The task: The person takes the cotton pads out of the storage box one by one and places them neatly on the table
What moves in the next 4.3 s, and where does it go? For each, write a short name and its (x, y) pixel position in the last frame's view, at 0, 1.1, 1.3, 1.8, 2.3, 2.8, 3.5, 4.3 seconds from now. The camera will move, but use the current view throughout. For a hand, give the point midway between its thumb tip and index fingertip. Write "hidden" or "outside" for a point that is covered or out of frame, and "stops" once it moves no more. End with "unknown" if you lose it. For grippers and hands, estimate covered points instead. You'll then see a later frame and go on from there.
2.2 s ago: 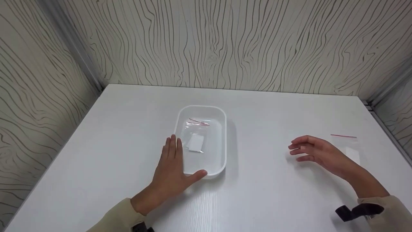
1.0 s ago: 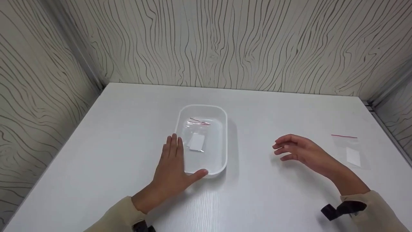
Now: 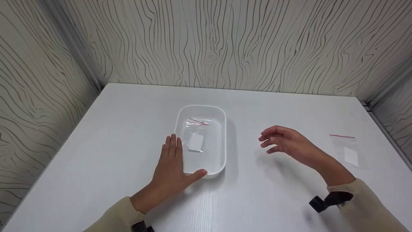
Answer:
right hand: (270, 144) (253, 134) (250, 132) (239, 130) (230, 128) (218, 128) (209, 124) (202, 120)

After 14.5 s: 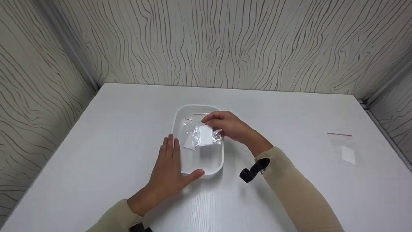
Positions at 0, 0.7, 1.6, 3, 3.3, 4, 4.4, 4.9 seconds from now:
clear zip bag with a white cotton pad: (207, 131) (212, 132) (217, 133) (233, 137) (239, 138) (248, 139) (254, 139) (262, 140)
right hand: (210, 129) (216, 130) (221, 131) (236, 136) (241, 137) (252, 138) (257, 139) (265, 139)

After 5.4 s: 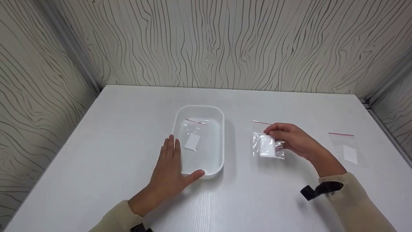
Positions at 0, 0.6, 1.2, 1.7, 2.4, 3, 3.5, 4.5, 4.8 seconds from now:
clear zip bag with a white cotton pad: (268, 141) (277, 142) (285, 141) (296, 140) (306, 142) (315, 142) (321, 139) (325, 147) (322, 149)
right hand: (271, 140) (280, 140) (288, 140) (300, 139) (310, 141) (318, 142) (323, 139) (325, 146) (321, 146)

